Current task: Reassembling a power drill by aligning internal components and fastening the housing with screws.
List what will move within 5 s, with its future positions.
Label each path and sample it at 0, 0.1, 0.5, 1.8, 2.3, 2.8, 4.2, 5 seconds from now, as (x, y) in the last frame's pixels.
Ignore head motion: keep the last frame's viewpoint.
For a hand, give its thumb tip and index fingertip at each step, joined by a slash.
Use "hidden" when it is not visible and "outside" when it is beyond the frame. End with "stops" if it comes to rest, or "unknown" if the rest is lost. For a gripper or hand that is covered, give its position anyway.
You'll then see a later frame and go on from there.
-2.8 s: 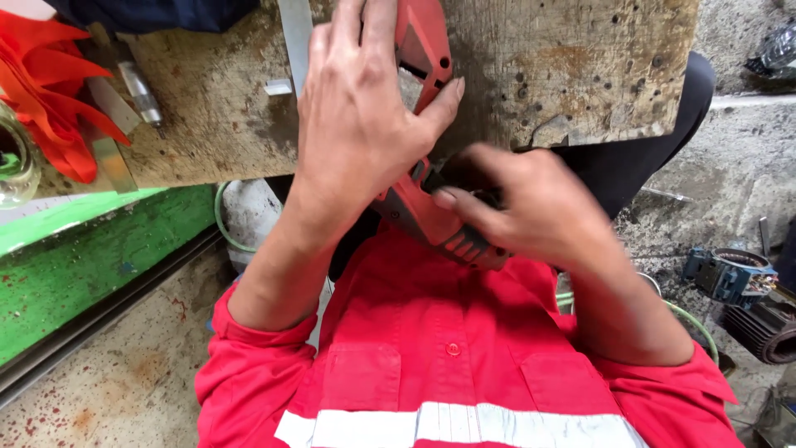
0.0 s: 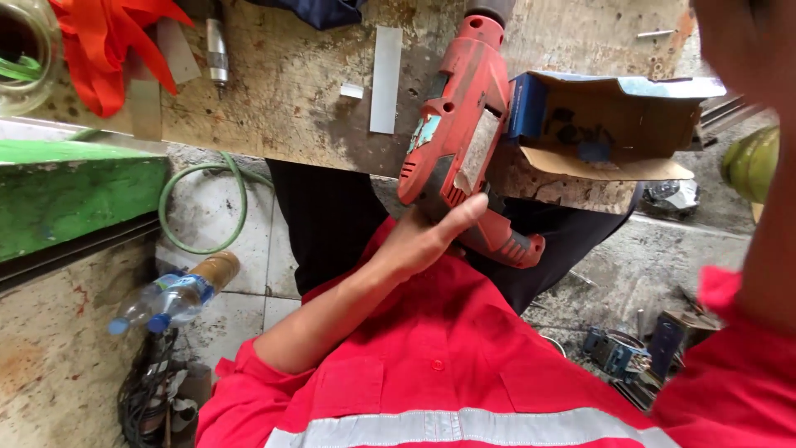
red power drill: (463, 143) (461, 145) (458, 145) (461, 140) (472, 141) (451, 151) (450, 161) (456, 137)
metal-handled hammer: hidden (694, 38) (535, 109) (516, 97) (576, 54) (632, 16) (632, 16) hidden
left hand: (479, 201)/(480, 184) (478, 199)/(478, 180) (475, 202)/(475, 180) (476, 199)/(472, 180) (506, 289)/(475, 303) (516, 64)/outside (504, 80)/outside (493, 141)/(502, 84)

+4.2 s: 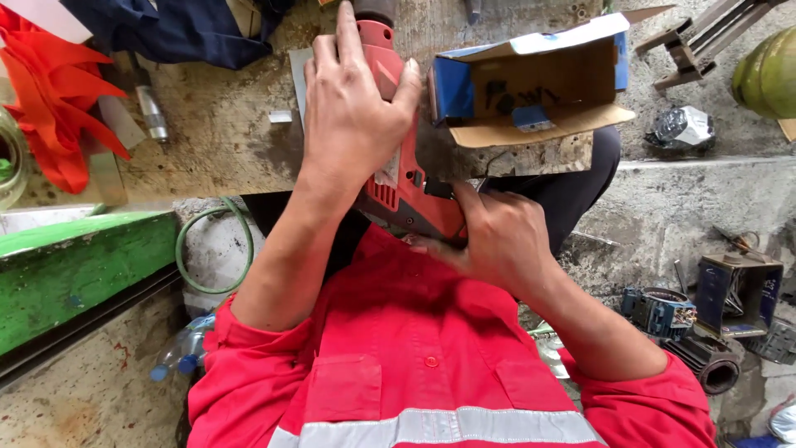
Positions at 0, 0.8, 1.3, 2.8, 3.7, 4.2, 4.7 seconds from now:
red power drill: (396, 156) (392, 131) (377, 115) (365, 114) (368, 138) (344, 135) (344, 134)
left hand: (413, 65)/(340, 3) (410, 127)/(398, 71) (499, 218)/(495, 168) (460, 175)/(447, 115) (452, 181)/(438, 181) (368, 167)/(412, 167) (371, 173)/(402, 169)
right hand: (410, 245)/(449, 173) (440, 195)/(452, 141) (482, 248)/(518, 195) (475, 171)/(473, 180) (476, 189)/(475, 184) (428, 230)/(441, 193) (445, 226)/(447, 189)

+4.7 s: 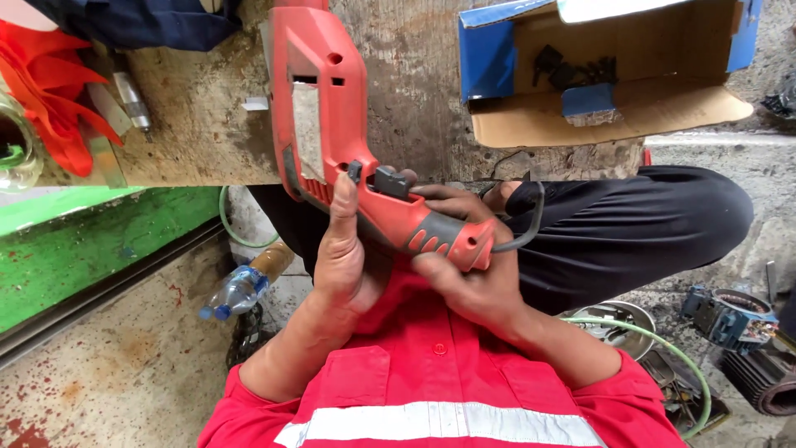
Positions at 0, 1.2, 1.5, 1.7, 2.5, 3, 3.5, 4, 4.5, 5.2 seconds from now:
red power drill: (326, 127) (337, 132) (333, 130) (334, 131) (333, 133) (333, 126) (335, 130) (341, 124) (354, 134) (408, 192)
left hand: (345, 179)/(389, 170) (415, 208)/(414, 185) (412, 206)/(414, 190) (414, 206)/(413, 190) (422, 201)/(434, 189) (415, 196)/(443, 181) (384, 197)/(402, 188) (257, 94)/(259, 132) outside/(330, 17) (445, 208)/(437, 183)
right hand: (411, 257)/(425, 207) (409, 229)/(414, 148) (410, 219)/(408, 161) (406, 216)/(408, 166) (404, 220)/(410, 140) (400, 220)/(418, 118) (383, 205)/(404, 125) (370, 213)/(411, 137) (370, 215)/(412, 154) (445, 216)/(445, 201)

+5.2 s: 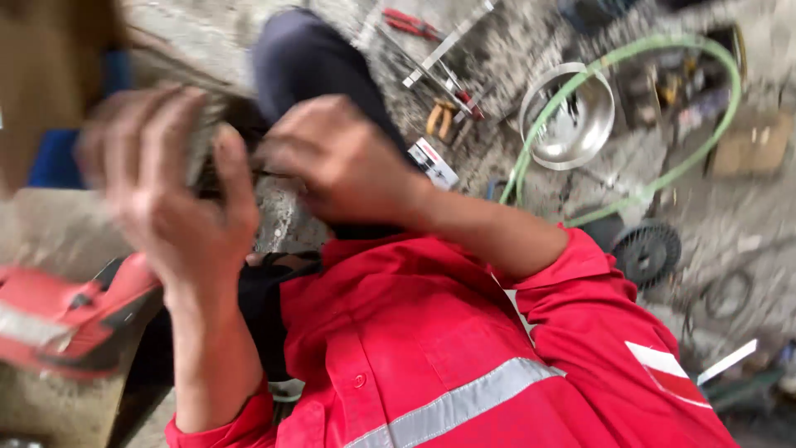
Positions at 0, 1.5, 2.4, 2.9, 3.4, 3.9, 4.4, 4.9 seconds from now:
blue cardboard box: (56, 93) outside outside outside outside outside outside outside
red-handled screwdriver: hidden hidden outside outside (340, 31) outside outside hidden
left hand: (214, 120)/(194, 94) outside/(88, 50) outside unknown
right hand: (282, 172)/(269, 150) outside outside outside (325, 6)/(322, 5) outside outside outside

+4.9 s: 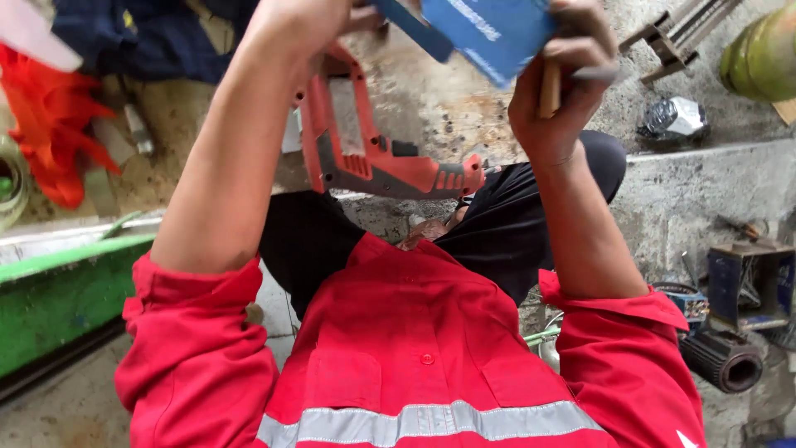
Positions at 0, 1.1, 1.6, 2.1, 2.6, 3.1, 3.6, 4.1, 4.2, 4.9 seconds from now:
red power drill: (345, 121) (345, 121) (345, 121) (345, 121) (339, 129) (344, 130) (334, 118) (330, 142) (329, 137) (337, 122)
blue cardboard box: (485, 31) (395, 50) (537, 7) (740, 53) (569, 112) hidden hidden hidden hidden hidden
red-handled screwdriver: hidden (445, 132) (559, 42) (701, 118) (646, 111) (386, 81) (354, 159) (337, 66) (329, 66) outside
left hand: (372, 62)/(361, 45) (339, 68)/(332, 56) unknown
right hand: (541, 51)/(554, 53) (448, 100)/(440, 100) outside (749, 66)/(769, 64) (626, 97)/(628, 91) (369, 97)/(373, 89) (334, 176)/(332, 174) (315, 102)/(310, 91) (306, 101)/(301, 91) (343, 47)/(335, 28)

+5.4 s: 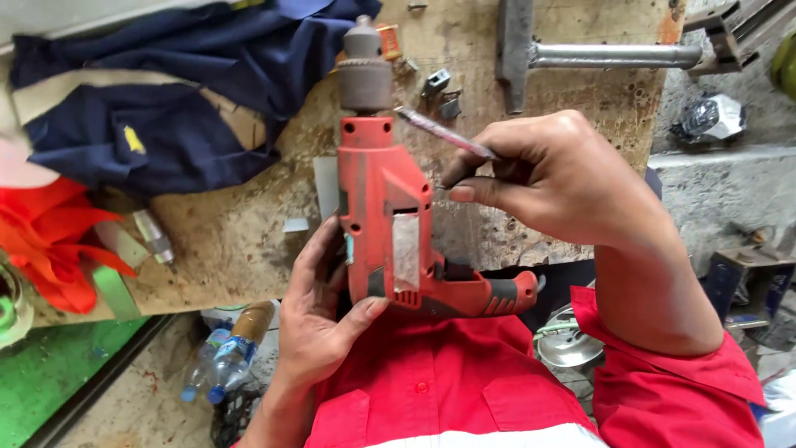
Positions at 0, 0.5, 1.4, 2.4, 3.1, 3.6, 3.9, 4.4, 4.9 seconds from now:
red power drill: (392, 236) (389, 245) (393, 241) (403, 249) (400, 241) (402, 243) (403, 244) (401, 231) (400, 233)
red-handled screwdriver: (491, 156) (502, 147) (472, 152) (605, 207) (613, 364) (512, 436) (493, 421) (477, 428) (475, 425)
small dark screw: (442, 188) (455, 170) (424, 190) (418, 222) stops
left hand: (376, 299)/(330, 223) (373, 298)/(327, 225) (375, 299)/(330, 222) (369, 302)/(336, 258) (469, 347)/(437, 261) (468, 359)/(435, 274) (467, 364)/(437, 270) (465, 357)/(450, 279) (464, 369)/(448, 289)
right hand: (451, 198)/(450, 183) (459, 182)/(450, 172) (429, 192)/(441, 192) (589, 243)/(604, 186) (730, 437)/(731, 398) (528, 434)/outside (486, 418)/outside (461, 424)/(478, 447) (463, 419)/(487, 447)

